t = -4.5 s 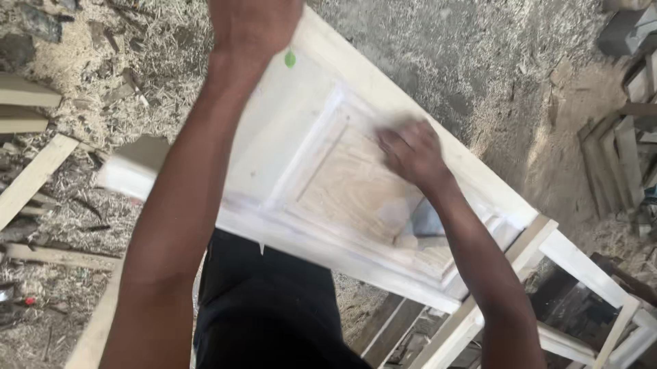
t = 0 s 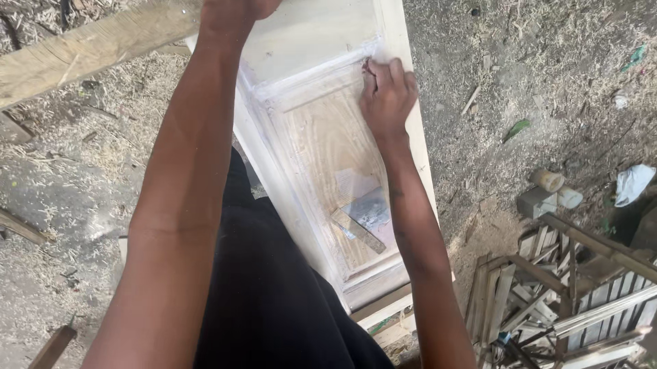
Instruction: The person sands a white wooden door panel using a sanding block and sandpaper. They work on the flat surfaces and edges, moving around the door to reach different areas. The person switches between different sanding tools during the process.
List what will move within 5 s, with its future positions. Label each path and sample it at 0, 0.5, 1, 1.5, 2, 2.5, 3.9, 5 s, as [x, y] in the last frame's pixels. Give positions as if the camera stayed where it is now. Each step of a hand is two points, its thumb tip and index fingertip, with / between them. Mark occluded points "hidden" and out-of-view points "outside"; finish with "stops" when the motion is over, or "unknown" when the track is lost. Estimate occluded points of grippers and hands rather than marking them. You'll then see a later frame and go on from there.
folded dark red sandpaper: [368, 70] [401, 185] [414, 231] [421, 304] [402, 265] [394, 267] [379, 270] [390, 270]
right hand: [372, 75]/[372, 69] [404, 182]/[401, 180] [411, 232]/[413, 226] [423, 303]/[423, 300] [404, 264]/[406, 261] [396, 264]/[397, 261] [382, 268]/[382, 270] [386, 272]/[392, 272]

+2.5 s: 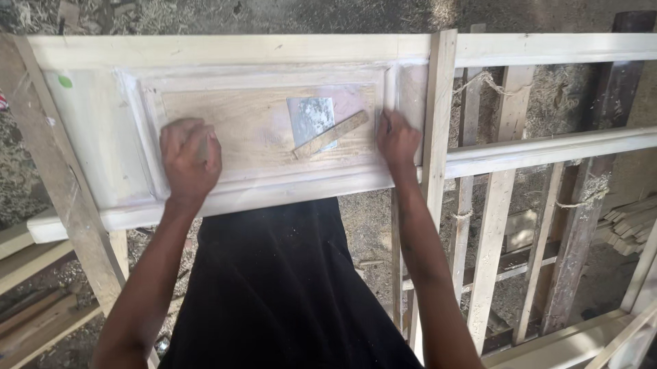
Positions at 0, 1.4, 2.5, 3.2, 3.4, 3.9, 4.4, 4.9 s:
folded dark red sandpaper: [387, 117] [384, 132] [392, 120] [392, 98] [395, 134] [392, 141] [395, 141] [397, 144]
left hand: [209, 135]/[210, 129] [198, 169]/[200, 167] [391, 109]/[381, 115] [396, 83]/[387, 90] [396, 119]/[386, 125] [394, 129]/[386, 135] [399, 125]/[389, 132] [397, 132]/[388, 137]
right hand: [385, 113]/[384, 109] [384, 128]/[387, 129] [388, 127]/[391, 121] [383, 112]/[394, 108] [384, 140]/[394, 137] [382, 151]/[390, 144] [388, 149]/[395, 144] [392, 153]/[403, 141]

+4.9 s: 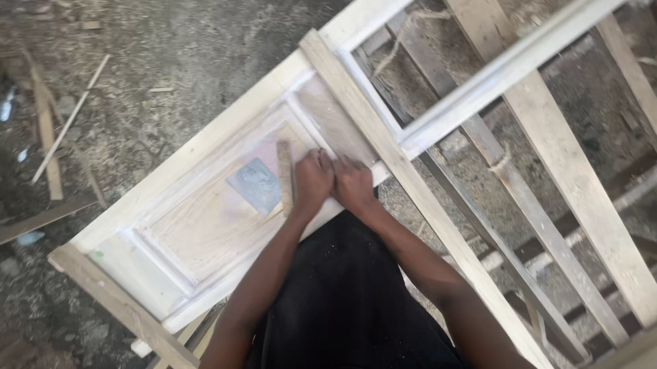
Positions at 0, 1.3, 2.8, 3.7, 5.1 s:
folded dark red sandpaper: [331, 161] [300, 114] [307, 124] [324, 152] [302, 176]
flat wooden sanding stick: [285, 176] [285, 176] [285, 176] [285, 176] [263, 177]
left hand: [324, 151]/[323, 158] [293, 105]/[293, 111] [300, 117]/[299, 127] [318, 142]/[317, 150] [295, 180]/[274, 167]
right hand: [329, 172]/[330, 157] [304, 129]/[307, 125] [306, 141]/[308, 132] [324, 165]/[325, 154] [303, 178]/[303, 174]

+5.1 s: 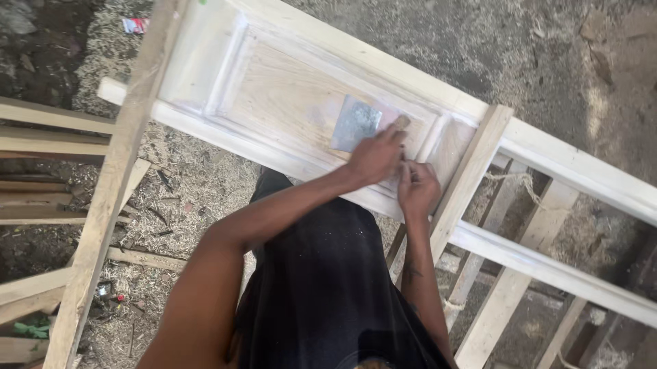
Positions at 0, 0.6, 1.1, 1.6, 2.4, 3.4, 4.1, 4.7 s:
folded dark red sandpaper: [404, 164] [362, 167] [369, 172] [275, 133] [339, 159] [317, 149] [387, 178] [261, 124]
flat wooden sanding stick: [390, 132] [383, 144] stops
left hand: [399, 160]/[399, 136] [349, 171]/[356, 171] [358, 173]/[361, 172] [259, 131]/[273, 136] [327, 163]/[333, 163] [301, 149]/[308, 151] [366, 175]/[371, 180] [253, 124]/[254, 125]
right hand: [404, 166]/[406, 164] [364, 175]/[362, 169] [373, 179]/[370, 173] [288, 146]/[277, 135] [350, 164]/[343, 162] [328, 159]/[321, 155] [390, 180]/[387, 178] [276, 136]/[269, 125]

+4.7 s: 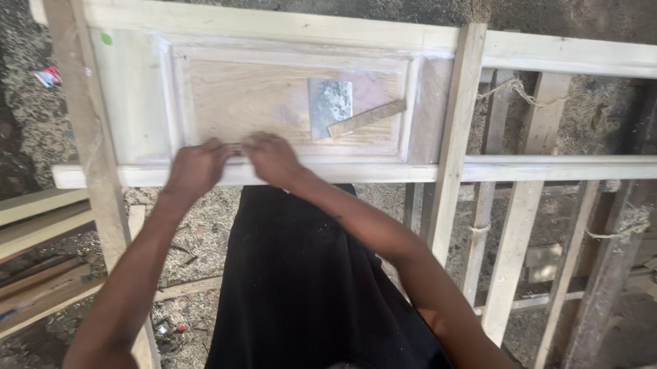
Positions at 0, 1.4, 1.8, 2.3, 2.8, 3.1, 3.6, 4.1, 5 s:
folded dark red sandpaper: [235, 150] [342, 152] [229, 152] [346, 152] [283, 151] [378, 149] [240, 151] [342, 149] [378, 148]
left hand: [227, 153]/[228, 153] [324, 160]/[334, 157] [218, 156]/[223, 155] [329, 158]/[334, 158] [271, 158]/[274, 157] [365, 158]/[367, 155] [229, 160]/[237, 155] [330, 153]/[340, 151] [366, 150]/[372, 151]
right hand: [255, 155]/[242, 146] [354, 154]/[344, 155] [247, 158]/[232, 153] [359, 153]/[350, 153] [305, 158]/[283, 150] [376, 153]/[373, 147] [257, 156]/[248, 150] [345, 150]/[348, 149] [384, 152]/[386, 150]

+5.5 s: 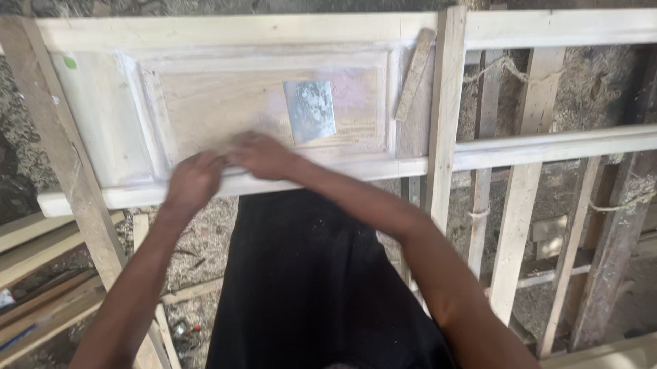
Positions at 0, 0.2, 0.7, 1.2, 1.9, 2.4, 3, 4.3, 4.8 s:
folded dark red sandpaper: [226, 159] [335, 144] [207, 160] [373, 147] [377, 121] [376, 122] [372, 118] [372, 103] [379, 80]
left hand: [215, 168]/[222, 165] [320, 154]/[336, 144] [191, 167]/[202, 163] [356, 148]/[366, 140] [285, 95]/[277, 76] [282, 84]/[274, 66] [278, 84]/[269, 66] [280, 85]/[272, 66] [281, 88]/[275, 69]
right hand: [242, 159]/[231, 158] [345, 145]/[342, 143] [220, 161]/[214, 162] [372, 150]/[375, 147] [378, 132]/[381, 131] [376, 127]/[381, 137] [372, 122]/[372, 124] [372, 117]/[373, 124] [380, 97]/[380, 103]

